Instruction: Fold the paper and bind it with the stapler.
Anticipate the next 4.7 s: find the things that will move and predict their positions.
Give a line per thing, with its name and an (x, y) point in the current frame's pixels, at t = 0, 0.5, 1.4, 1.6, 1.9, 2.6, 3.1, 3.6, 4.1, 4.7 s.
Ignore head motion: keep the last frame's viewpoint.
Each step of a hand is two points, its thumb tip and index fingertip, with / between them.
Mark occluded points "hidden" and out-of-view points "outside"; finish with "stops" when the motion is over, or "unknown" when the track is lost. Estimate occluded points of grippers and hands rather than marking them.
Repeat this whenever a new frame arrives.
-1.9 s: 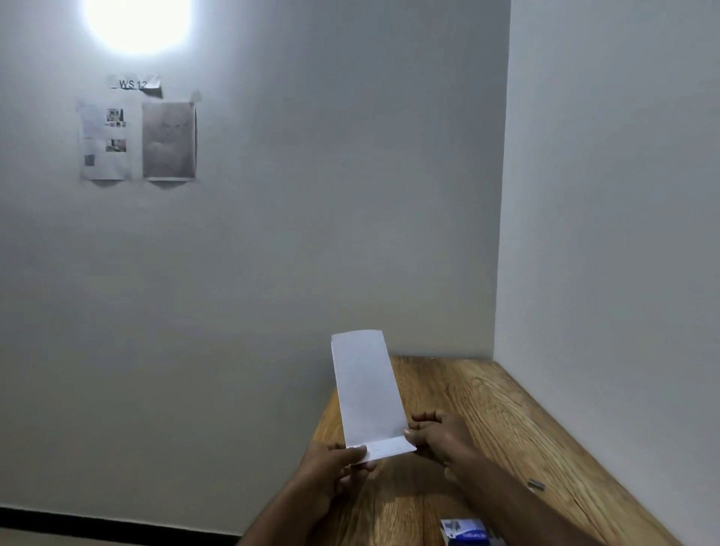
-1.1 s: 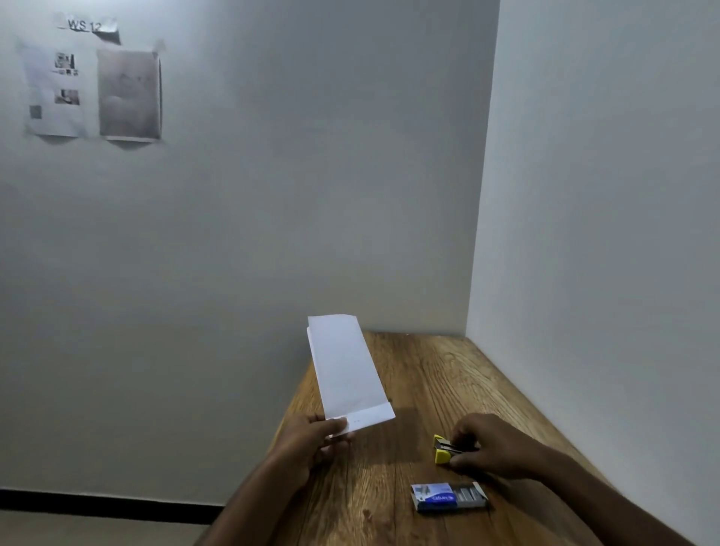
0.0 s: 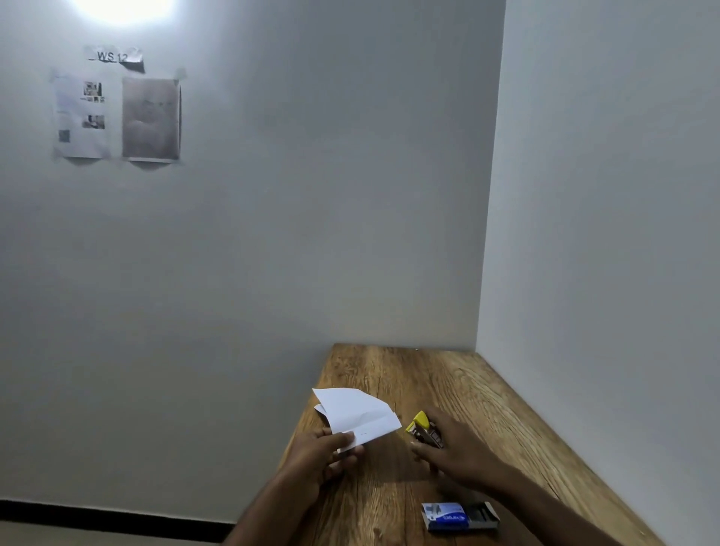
folded white paper: (358, 415) (349, 413) (351, 415) (351, 414) (351, 416) (356, 417) (357, 420) (357, 419) (348, 431) (346, 422)
yellow and silver stapler: (426, 431) (410, 447) (402, 445) (402, 446) (406, 442) (466, 446) (474, 466) (489, 474) stops
left hand: (357, 443)/(353, 441) (357, 440)/(351, 436) (356, 440)/(352, 435) (357, 440)/(352, 434) (355, 439)/(351, 435) (355, 438)/(351, 435) (353, 442)/(349, 439) (350, 438)/(347, 438) (334, 450)/(331, 439) (333, 455)/(334, 453)
right hand: (408, 446)/(411, 431) (385, 413)/(386, 438) (375, 415)/(378, 433) (376, 414)/(377, 436) (383, 407)/(377, 433) (455, 465)/(453, 449) (459, 479)/(458, 454) (389, 426)/(386, 411) (369, 462)/(370, 450) (364, 468)/(371, 463)

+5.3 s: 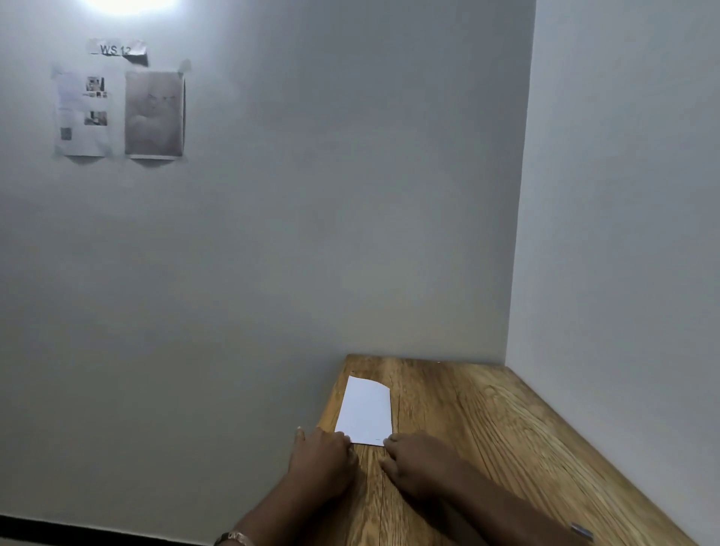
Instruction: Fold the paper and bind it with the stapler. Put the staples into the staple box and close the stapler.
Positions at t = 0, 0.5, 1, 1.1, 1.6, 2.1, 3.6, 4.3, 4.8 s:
folded white paper: (366, 411) (364, 381) (362, 376) (362, 376) (363, 376) stops
left hand: (354, 446)/(348, 449) (357, 409)/(347, 416) (356, 406)/(346, 401) (356, 407)/(348, 402) (356, 406)/(348, 389) (370, 438)/(357, 436) outside outside outside/(414, 545)
right hand: (378, 456)/(387, 447) (370, 415)/(381, 403) (366, 411)/(379, 392) (366, 411)/(380, 393) (366, 410)/(382, 389) (380, 438)/(390, 418) outside outside/(449, 524) (516, 532)/(501, 500)

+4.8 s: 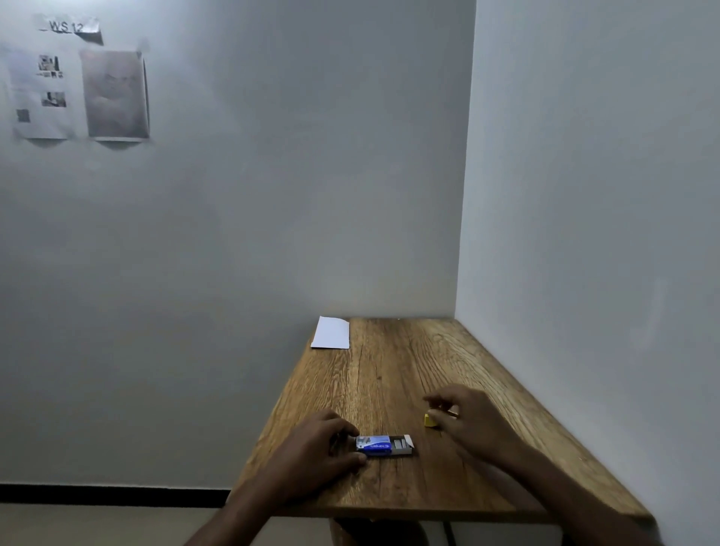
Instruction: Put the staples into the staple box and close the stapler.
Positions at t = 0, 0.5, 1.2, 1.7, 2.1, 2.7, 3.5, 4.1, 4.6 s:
strip of metal staples: (480, 417) (480, 417) (439, 417) (409, 417) hidden hidden hidden hidden hidden
right hand: (429, 413)/(422, 397) (488, 418)/(467, 397) (465, 385)/(453, 378) (396, 423)/(390, 420) (399, 433)/(387, 409) (397, 452)/(388, 403) (404, 448)/(401, 441) (388, 457)/(384, 422) (398, 459)/(392, 417)

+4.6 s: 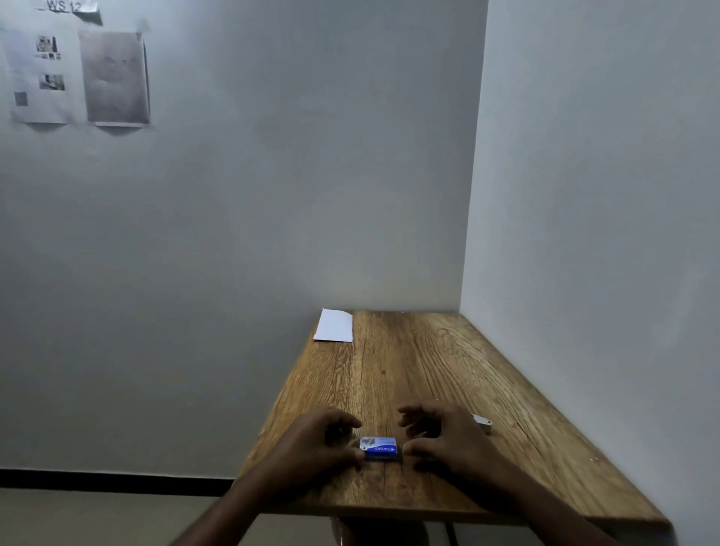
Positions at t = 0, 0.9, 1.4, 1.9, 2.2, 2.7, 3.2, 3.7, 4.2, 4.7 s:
yellow and silver stapler: (478, 422) (443, 415) (421, 415) (427, 413) (427, 413) (427, 413) (421, 415) (425, 404) (431, 365) (428, 336)
blue staple box: (379, 447) (379, 447) (379, 447) (377, 448) (405, 412) (419, 408) (418, 408) (424, 398) (431, 366) (428, 335)
left hand: (362, 450)/(362, 422) (421, 415)/(428, 401) (397, 413)/(402, 384) (365, 453)/(377, 432) (394, 419)/(402, 403) (408, 411)/(415, 397) (398, 417)/(406, 394) (407, 403)/(415, 387) (419, 368)/(424, 357) (418, 335)/(421, 328)
right hand: (403, 455)/(397, 413) (458, 424)/(451, 409) (437, 417)/(434, 393) (387, 452)/(377, 426) (417, 419)/(408, 403) (428, 415)/(425, 401) (433, 419)/(426, 399) (441, 407)/(432, 394) (443, 373)/(437, 363) (435, 340)/(431, 333)

